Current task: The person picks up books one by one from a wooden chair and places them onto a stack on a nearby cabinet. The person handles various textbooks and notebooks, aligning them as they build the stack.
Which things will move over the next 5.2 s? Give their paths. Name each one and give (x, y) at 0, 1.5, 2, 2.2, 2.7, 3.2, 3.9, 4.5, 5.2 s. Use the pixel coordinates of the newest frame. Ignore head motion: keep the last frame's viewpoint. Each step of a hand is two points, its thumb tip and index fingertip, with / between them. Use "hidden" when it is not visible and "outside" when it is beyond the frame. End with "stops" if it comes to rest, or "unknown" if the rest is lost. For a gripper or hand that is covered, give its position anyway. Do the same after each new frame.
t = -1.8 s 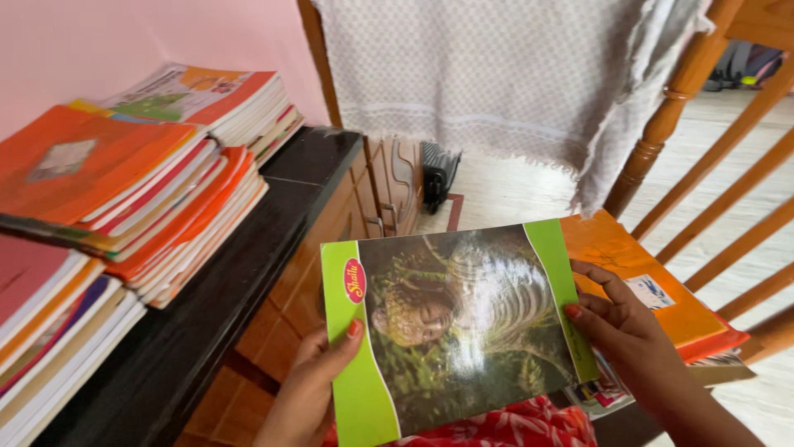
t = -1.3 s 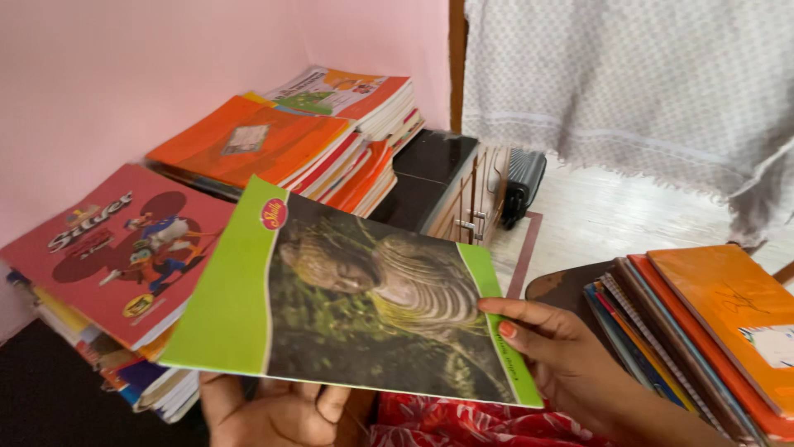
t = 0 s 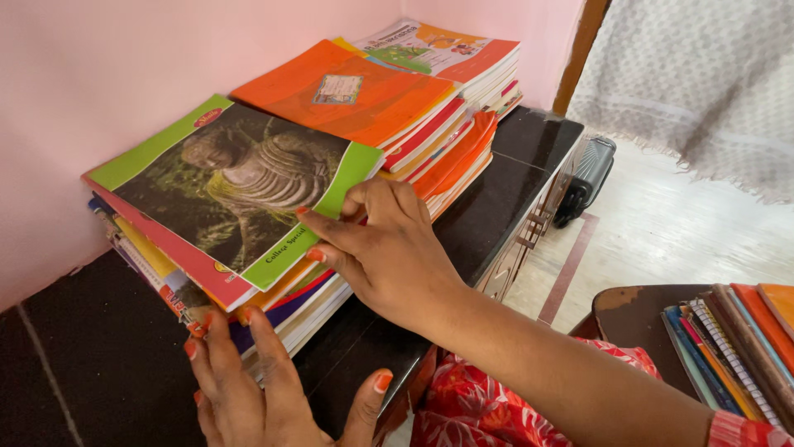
green notebook with Buddha cover: (238, 186) (227, 190) (222, 191) (220, 192) (215, 191) (224, 189) stops
left hand: (381, 379)/(254, 318) (368, 356)/(229, 303) (368, 361)/(225, 308) (366, 358)/(227, 304) (373, 361)/(239, 304) (375, 368)/(279, 290) (385, 372)/(311, 307) (594, 412)/(580, 310) outside/(791, 388)
right hand: (318, 261)/(304, 216) (364, 229)/(381, 161) (362, 234)/(359, 194) (360, 231)/(354, 195) (350, 244)/(335, 195) (340, 269)/(329, 205) (422, 382)/(411, 302) (699, 352)/(720, 303) outside

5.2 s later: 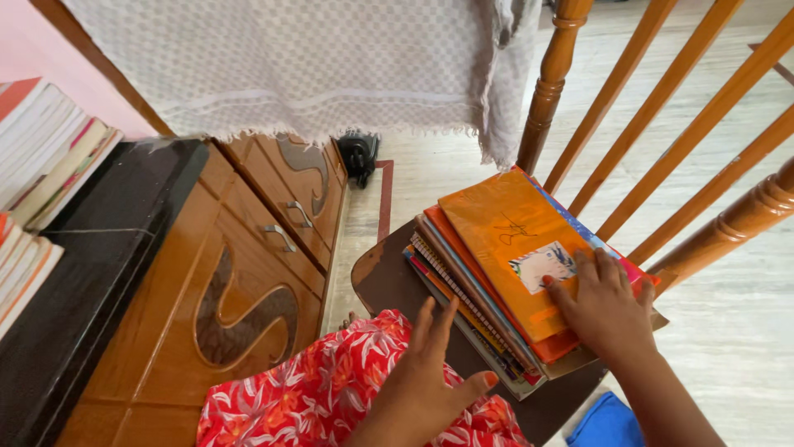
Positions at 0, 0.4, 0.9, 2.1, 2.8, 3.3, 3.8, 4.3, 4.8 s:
amber-orange notebook with label and signature: (521, 246) (499, 269) (476, 273) (464, 308) (404, 316) outside outside outside outside
left hand: (488, 381)/(446, 300) (449, 327)/(451, 323) (416, 335)/(420, 323) (434, 370)/(429, 339) (287, 362)/(326, 335) outside outside outside outside
right hand: (548, 281)/(582, 247) (500, 345)/(527, 317) (446, 356)/(444, 300) (519, 249)/(545, 246) (493, 301)/(491, 289) outside/(273, 417) outside outside outside

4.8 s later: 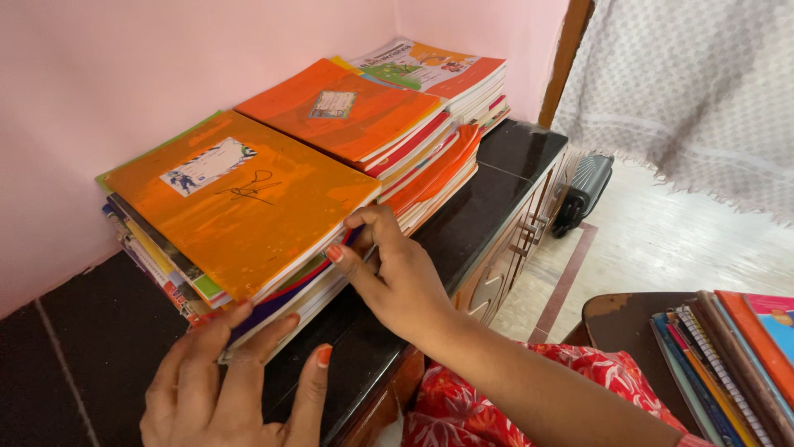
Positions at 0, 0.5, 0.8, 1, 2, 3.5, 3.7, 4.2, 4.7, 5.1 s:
amber-orange notebook with label and signature: (238, 196) (222, 190) stops
blue and pink unicorn notebook: (775, 325) (775, 325) (775, 325) (775, 325) (775, 325) (775, 325) (775, 325) outside outside outside
left hand: (312, 361)/(276, 330) (329, 362)/(272, 308) (331, 363)/(268, 302) (331, 364)/(266, 302) (365, 365)/(309, 290) outside outside (747, 414)/(696, 375) (649, 332)/(709, 359) (681, 360)/(691, 371)
right hand: (333, 250)/(353, 224) (317, 268)/(329, 218) (317, 270)/(325, 222) (317, 272)/(324, 218) (363, 321)/(356, 275) outside outside (789, 414)/outside (779, 413)/(789, 407) (720, 395)/(715, 357)

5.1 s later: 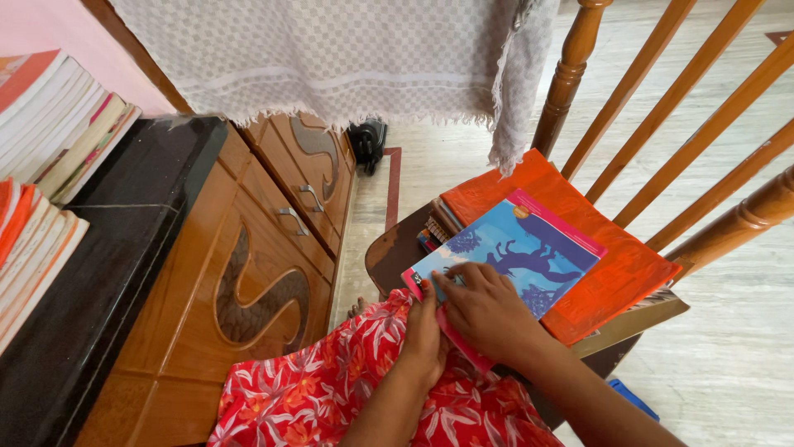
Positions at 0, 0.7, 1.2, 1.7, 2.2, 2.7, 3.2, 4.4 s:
blue and pink unicorn notebook: (506, 271) (489, 274) (456, 285) (446, 281) (366, 286) (66, 387) outside outside
left hand: (424, 284)/(447, 281) (428, 282)/(445, 278) (421, 279)/(426, 274) (450, 314)/(432, 287) (348, 343)/(315, 300) outside outside outside
right hand: (448, 307)/(439, 270) (531, 238)/(551, 217) (527, 287)/(545, 255) (509, 332)/(522, 278) (476, 314)/(472, 291) (242, 422)/(243, 387) outside outside

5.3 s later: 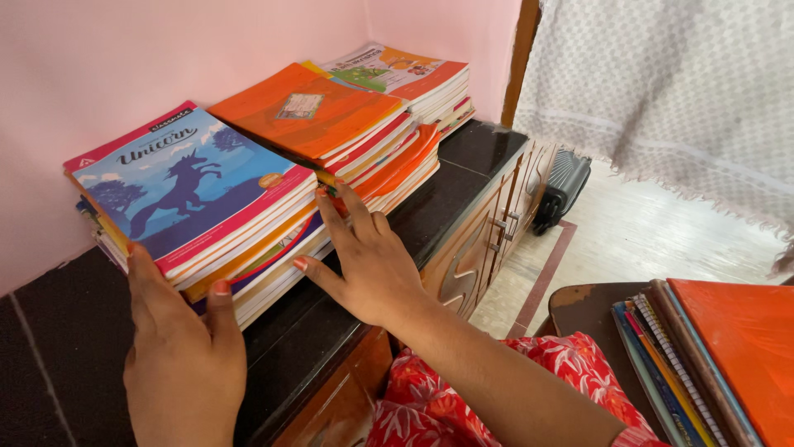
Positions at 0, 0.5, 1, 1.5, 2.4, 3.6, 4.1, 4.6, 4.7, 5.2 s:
large book with glossy red-orange cover: (742, 354) (742, 354) (742, 354) (742, 354) outside (756, 373) (729, 387) (720, 388) (721, 387) (655, 352)
left hand: (221, 285)/(128, 254) (257, 300)/(122, 261) (274, 296)/(166, 250) (509, 339)/(464, 249) outside/(752, 400) (690, 371)/(692, 387) (678, 383)/(682, 381) (721, 434)/(696, 409) outside/(706, 415) (615, 388)/(618, 350)
right hand: (298, 265)/(325, 194) (321, 288)/(343, 210) (373, 325)/(394, 251) (551, 327)/(584, 273) (748, 412)/(766, 376) (723, 419)/(723, 394) (735, 405)/(753, 371) (789, 411)/outside (791, 413)/outside (742, 417)/(751, 385)

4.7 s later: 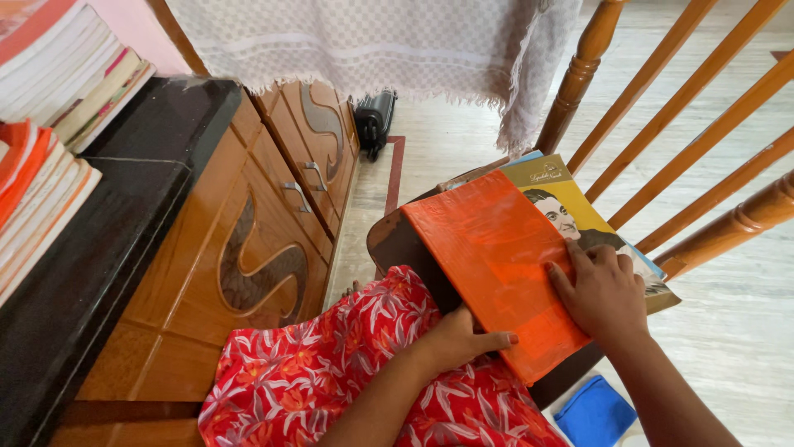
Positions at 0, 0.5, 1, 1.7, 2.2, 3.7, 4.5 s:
large book with glossy red-orange cover: (502, 271) (426, 281) outside hidden hidden outside hidden
left hand: (509, 336)/(497, 304) (393, 342)/(397, 294) outside outside outside outside outside/(314, 376)
right hand: (550, 269)/(570, 242) (507, 302)/(513, 264) (331, 425)/(324, 366) outside outside outside (393, 306)/(396, 243)

